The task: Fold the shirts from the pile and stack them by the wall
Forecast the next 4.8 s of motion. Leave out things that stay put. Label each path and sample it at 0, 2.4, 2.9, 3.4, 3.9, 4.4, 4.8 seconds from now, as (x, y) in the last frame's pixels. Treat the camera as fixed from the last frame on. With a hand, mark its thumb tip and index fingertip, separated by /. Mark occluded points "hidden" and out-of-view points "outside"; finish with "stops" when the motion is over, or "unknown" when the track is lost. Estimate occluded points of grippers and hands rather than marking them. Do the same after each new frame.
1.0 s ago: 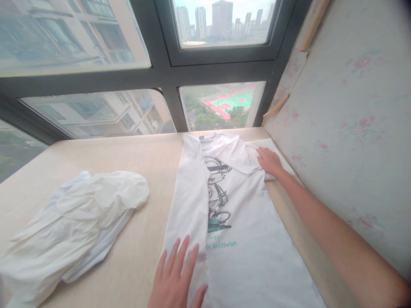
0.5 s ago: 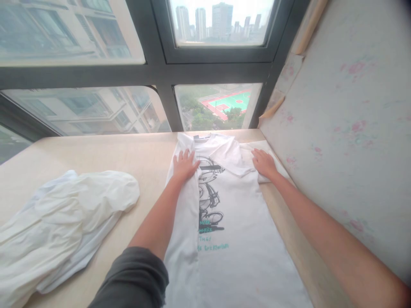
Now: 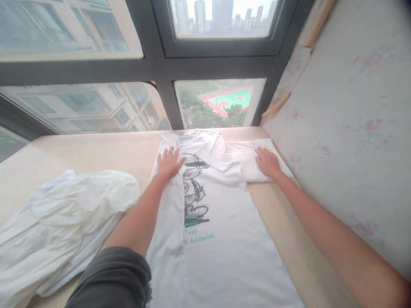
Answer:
white printed T-shirt: (209, 218) (190, 219) (187, 221) (184, 230) (183, 235) (181, 238) (182, 239)
right hand: (257, 157)/(255, 150) (194, 156)/(191, 151) (195, 172)/(190, 161) (220, 268)/(205, 252) outside outside outside

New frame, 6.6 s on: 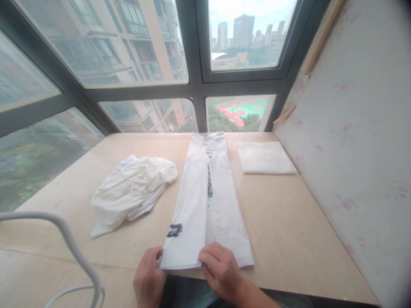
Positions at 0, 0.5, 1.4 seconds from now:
white printed T-shirt: (208, 196) (208, 196) (216, 201)
left hand: (158, 259)/(163, 253) (160, 265)/(167, 250) (208, 227)/(210, 215)
right hand: (205, 264)/(197, 266) (215, 258)/(209, 258) (251, 237)/(241, 226)

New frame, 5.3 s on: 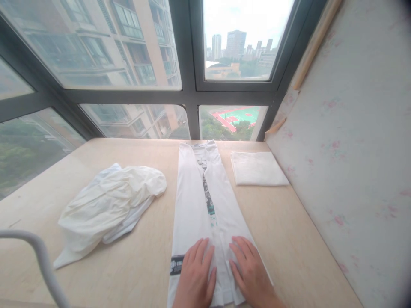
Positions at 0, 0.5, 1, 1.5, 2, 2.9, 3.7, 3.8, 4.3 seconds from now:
left hand: (211, 268)/(215, 249) (209, 178)/(206, 173) (209, 172)/(205, 169) (206, 172)/(206, 168) (220, 177)/(219, 169) (217, 147)/(213, 142) (211, 201)/(211, 186) (202, 230)/(204, 211) (194, 294)/(196, 266)

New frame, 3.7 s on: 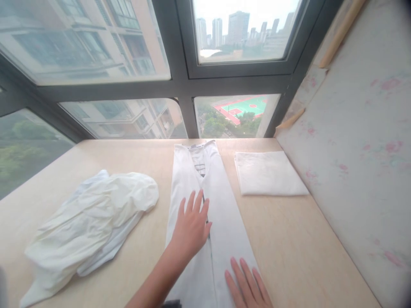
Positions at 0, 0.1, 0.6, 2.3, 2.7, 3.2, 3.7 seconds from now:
white printed T-shirt: (207, 227) (206, 228) (206, 245) outside (210, 258) (210, 254) (206, 249)
left hand: (210, 219)/(210, 200) (199, 259)/(201, 234) outside unknown
right hand: (228, 305)/(226, 274) (229, 305)/(226, 275) outside/(226, 277) outside (235, 218)/(233, 210) (244, 218)/(242, 203) (216, 247)/(208, 228)

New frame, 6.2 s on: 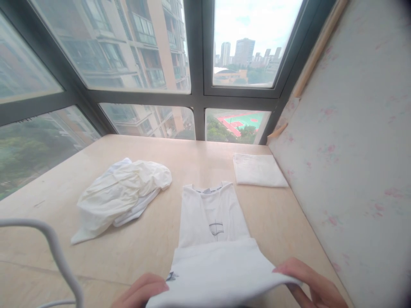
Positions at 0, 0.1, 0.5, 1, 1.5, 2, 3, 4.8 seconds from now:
white printed T-shirt: (217, 250) (215, 239) (210, 214) (211, 216) (212, 211) (211, 209) (216, 229) (220, 241)
right hand: (285, 275)/(277, 268) (276, 252)/(269, 244) (237, 181)/(234, 177) (233, 186)/(232, 181) (235, 179)/(232, 175) (220, 198)/(220, 187) (226, 218)/(222, 205) (246, 240)/(243, 229)

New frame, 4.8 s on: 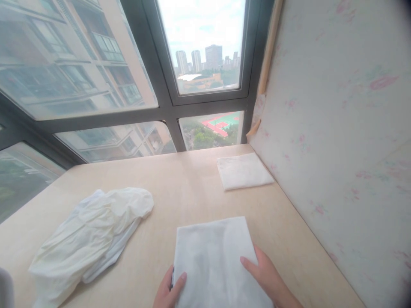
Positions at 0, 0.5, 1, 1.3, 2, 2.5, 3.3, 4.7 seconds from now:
white printed T-shirt: (215, 267) (238, 241) (245, 163) (245, 165) (245, 166) (245, 164) (245, 165) (245, 171)
crumpled cream shirt: (87, 236) (87, 236) (87, 236) (87, 236) (87, 236) (87, 236) (87, 236) (82, 245)
right hand: (242, 258)/(238, 244) (265, 228)/(261, 214) (268, 159)/(267, 150) (269, 182)/(271, 174) (263, 186)/(261, 179) (263, 187)/(261, 178) (263, 189)/(259, 178) (201, 257)/(202, 233)

